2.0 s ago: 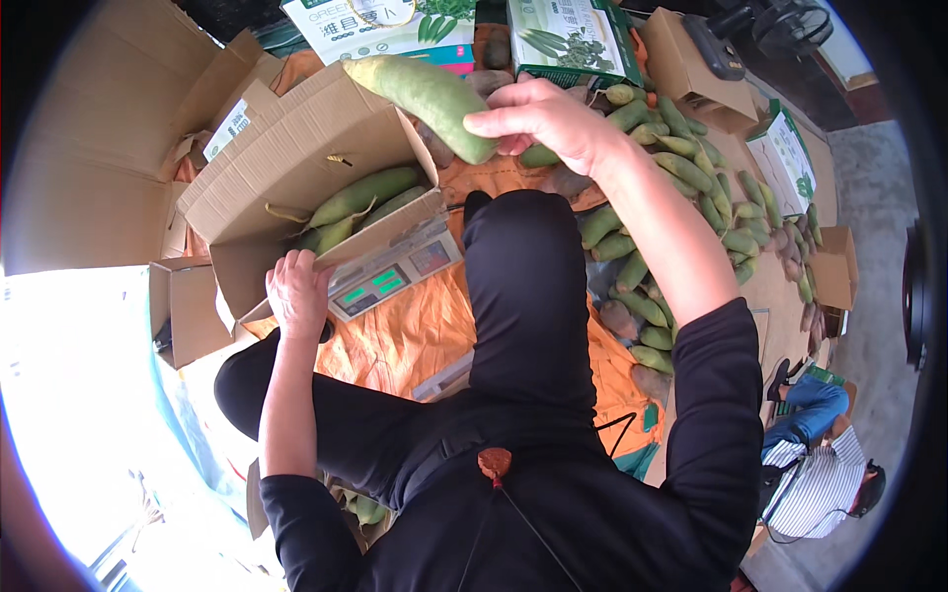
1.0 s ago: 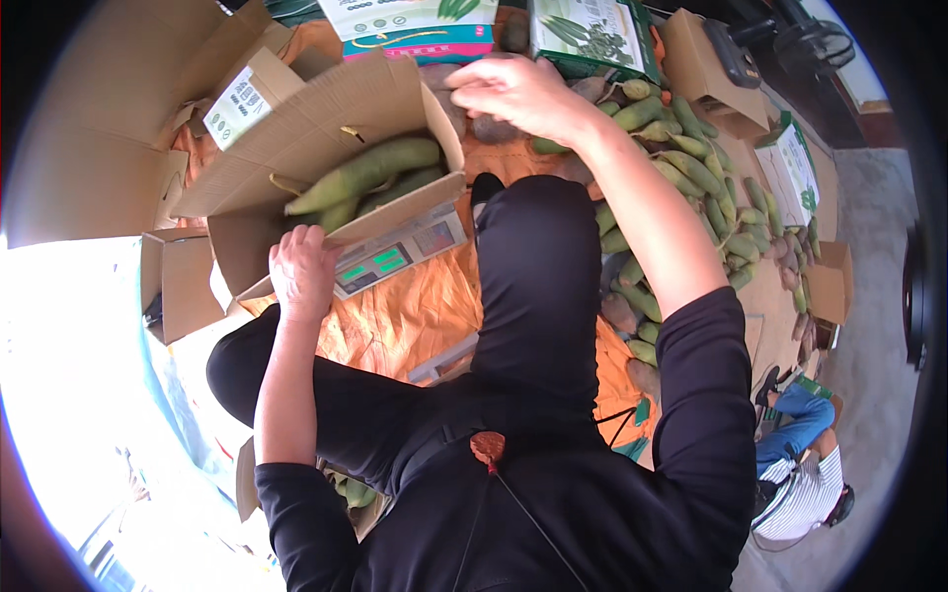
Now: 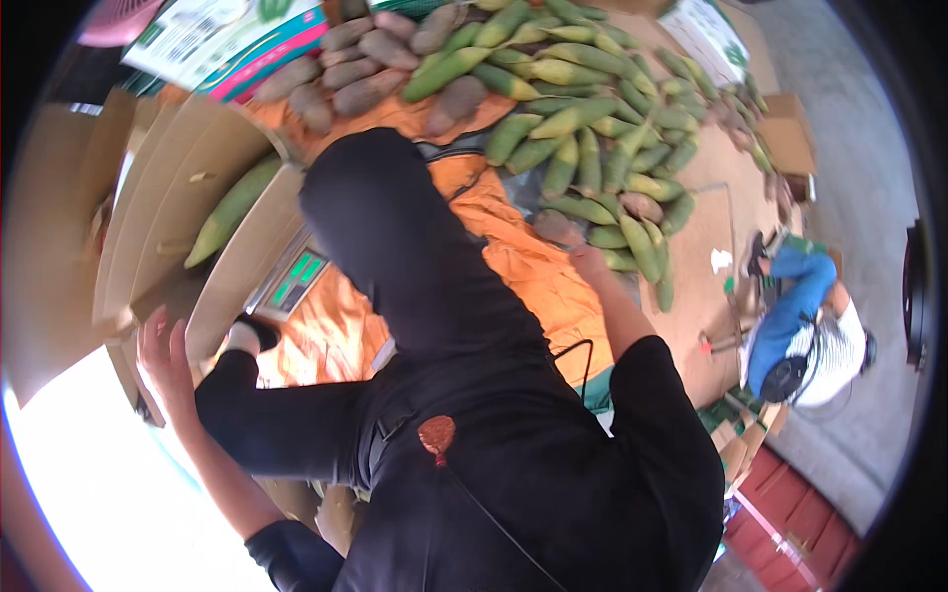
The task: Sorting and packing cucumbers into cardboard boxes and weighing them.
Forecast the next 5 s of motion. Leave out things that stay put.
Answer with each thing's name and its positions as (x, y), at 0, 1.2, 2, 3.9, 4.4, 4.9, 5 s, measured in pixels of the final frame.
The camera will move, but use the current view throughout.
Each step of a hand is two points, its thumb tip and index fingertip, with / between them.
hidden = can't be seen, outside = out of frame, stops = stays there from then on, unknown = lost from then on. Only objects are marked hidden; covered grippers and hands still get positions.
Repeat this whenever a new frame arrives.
open cardboard box with rope handles: (200, 229) (200, 229) (200, 229) (136, 405) (231, 468) (234, 479) (234, 479)
left hand: (178, 323)/(163, 307) (172, 343)/(163, 336) (178, 287)/(173, 274) (170, 461)/(175, 457) (277, 516)/(278, 512) (268, 530)/(269, 528) (261, 533)/(261, 532)
right hand: (570, 258)/(572, 258) (595, 232)/(606, 220) (555, 197)/(551, 190) (123, 293)/(132, 275) (227, 408)/(230, 401) (185, 425)/(185, 409) (170, 417)/(171, 408)

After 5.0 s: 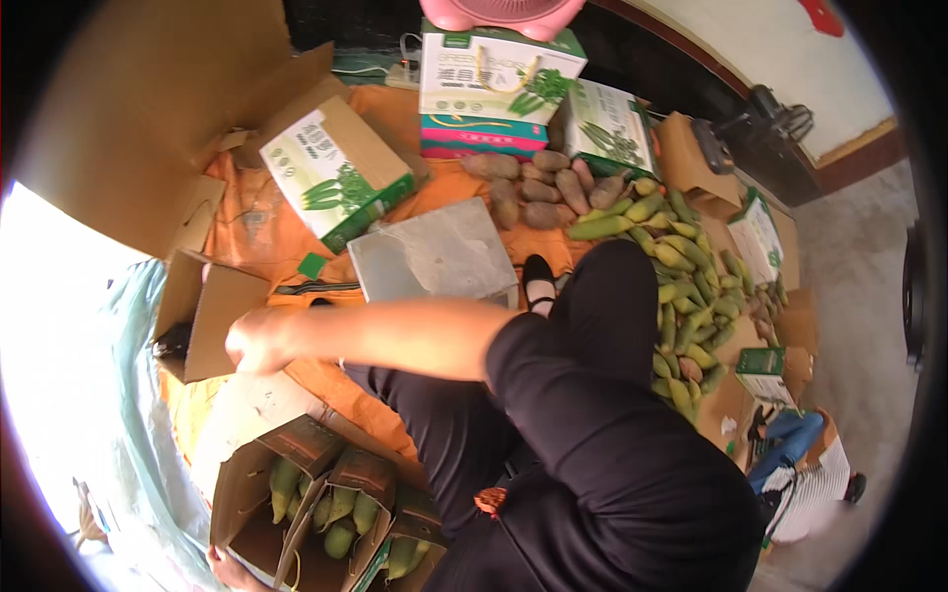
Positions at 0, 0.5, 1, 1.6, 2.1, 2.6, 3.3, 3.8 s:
green and white cardboard box with green flap: (338, 172) (338, 172) (338, 172) (349, 152) (302, 156) (351, 155) (450, 207) (463, 222)
left hand: (217, 548)/(213, 545) (230, 425)/(222, 412) (347, 222)/(353, 207) (400, 174)/(400, 171) (280, 183)/(280, 183) (349, 206)/(355, 196) (390, 275)/(390, 252) (411, 300)/(406, 292)
right hand: (248, 374)/(247, 365) (458, 276)/(460, 273) (501, 315)/(500, 299) (543, 312)/(532, 292) (528, 309)/(519, 290) (517, 312)/(516, 295) (532, 305)/(525, 286) (529, 291)/(523, 273)

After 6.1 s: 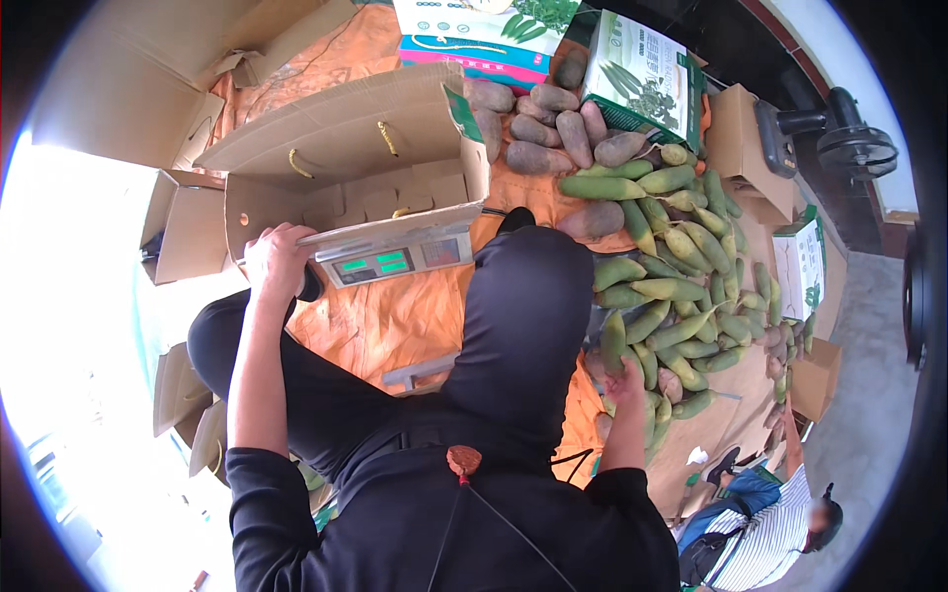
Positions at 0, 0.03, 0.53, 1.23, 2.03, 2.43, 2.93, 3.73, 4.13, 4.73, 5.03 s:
green radish with pale tip: (613, 340) (613, 340) (642, 227) (369, 211) (431, 192) stops
purple-brown radish: hidden hidden (602, 366) (602, 366) (602, 366) (596, 359) (593, 363) (603, 249) stops
left hand: (309, 247)/(312, 236) (311, 246)/(313, 236) (315, 248)/(313, 238) (311, 251)/(312, 243) (309, 244)/(302, 230) (298, 245)/(294, 235) (293, 242)/(290, 235) (295, 242)/(293, 233) (290, 239)/(285, 230) (291, 236)/(294, 205) (280, 374)/(294, 353)
right hand: (624, 355)/(616, 361) (623, 357)/(614, 363) (681, 300)/(669, 264) (392, 209)/(395, 189) (642, 301)/(645, 296) (602, 366)/(607, 354) (590, 363)/(594, 356) (603, 277)/(618, 272) (553, 382)/(549, 390) (514, 440)/(506, 439) (518, 452)/(517, 448)

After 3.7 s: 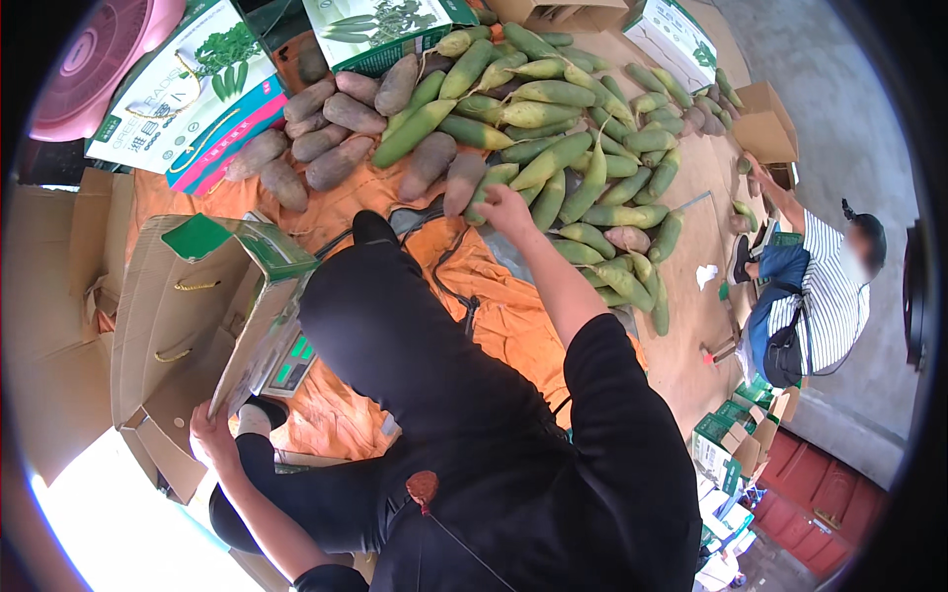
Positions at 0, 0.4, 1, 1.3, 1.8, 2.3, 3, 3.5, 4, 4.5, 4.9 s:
long yellow-green radish: (551, 160) (551, 160) (551, 160) (551, 160) (551, 160) (551, 160) (551, 160) (551, 160) (563, 156) (534, 144) (489, 122)
left hand: (220, 408)/(214, 403) (216, 409)/(209, 405) (208, 415)/(188, 395) (274, 520)/(269, 500) (307, 545)/(313, 538) (283, 531)/(285, 521) (264, 555)/(261, 545) (225, 531)/(219, 521) (204, 517)/(195, 508) (226, 429)/(195, 391) (243, 399)/(225, 378)
right hand: (475, 206)/(489, 187) (516, 325)/(519, 332) (523, 400)/(517, 402) (534, 407)/(533, 401) (544, 440)/(535, 433) (541, 441)/(534, 442) (671, 418)/(665, 417) (532, 200)/(525, 191) (528, 200)/(526, 196) (508, 167)/(507, 153) (518, 103)/(521, 83)

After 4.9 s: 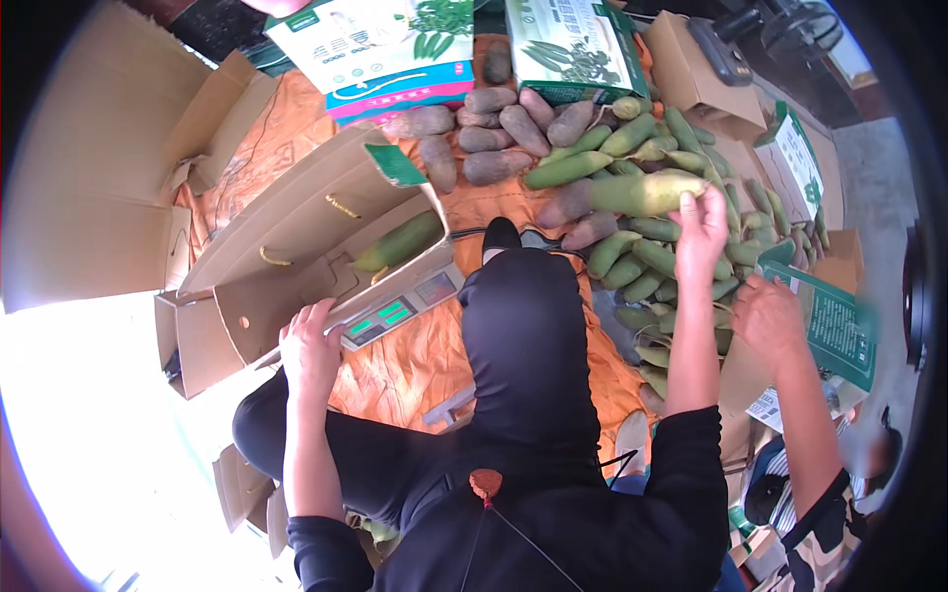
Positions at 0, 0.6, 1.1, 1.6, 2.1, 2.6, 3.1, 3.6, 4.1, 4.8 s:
long yellow-green radish: (644, 194) (270, 246) (369, 234) stops
green radish with long root: hidden hidden hidden hidden (669, 288) (661, 290) (666, 287) (373, 208) (323, 290) (353, 267)
left hand: (338, 330)/(330, 302) (335, 314)/(334, 310) (324, 309)/(320, 302) (332, 314)/(329, 306) (335, 322)/(334, 310) (338, 320)/(335, 311) (342, 321)/(341, 314) (316, 335)/(309, 323) (307, 346)/(298, 323) (323, 333)/(309, 307)
right hand: (687, 194)/(692, 179) (260, 232)/(265, 218) (255, 308)/(248, 280) (653, 260)/(658, 257) (642, 312)/(654, 295) (640, 317)/(644, 311) (704, 263)/(692, 262) (319, 207)/(307, 183) (303, 270)/(315, 257) (571, 250)/(573, 239)

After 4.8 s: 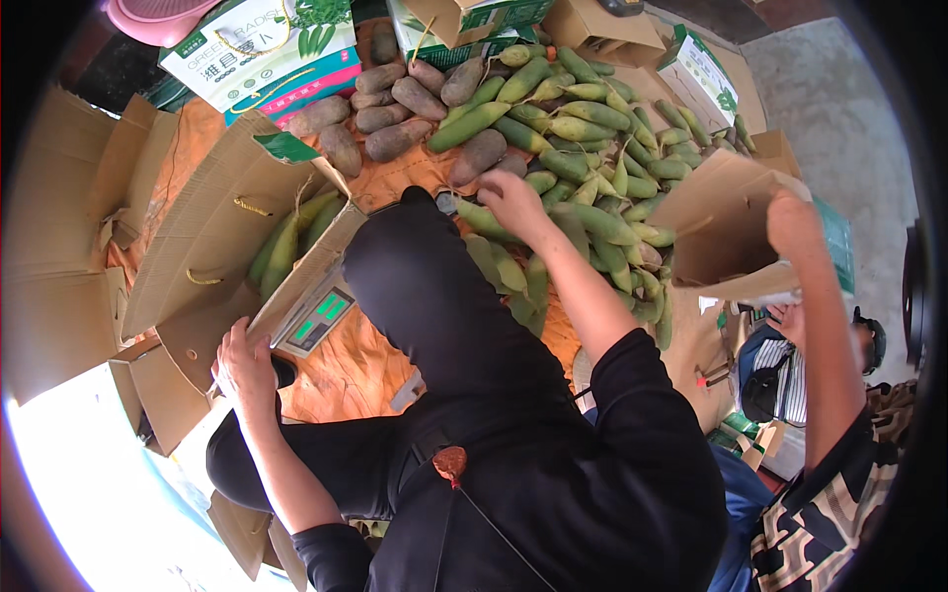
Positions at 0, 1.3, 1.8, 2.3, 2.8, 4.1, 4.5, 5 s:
thick green radish: hidden (542, 233) (511, 172) (244, 259) (244, 285) stops
printed cardboard box with yellow handles: (748, 229) (748, 229) (748, 229) (748, 229) (748, 229) outside outside outside
left hand: (262, 343)/(243, 321) (259, 343)/(243, 323) (267, 340)/(261, 334) (263, 343)/(261, 339) (264, 342)/(259, 338) (255, 349)/(250, 339) stops
right hand: (481, 195)/(481, 185) (552, 257)/(570, 244) (538, 197)/(534, 191) (251, 265)/(271, 239) (389, 56)/(385, 58) (588, 4)/outside (593, 21)/(588, 8) outside

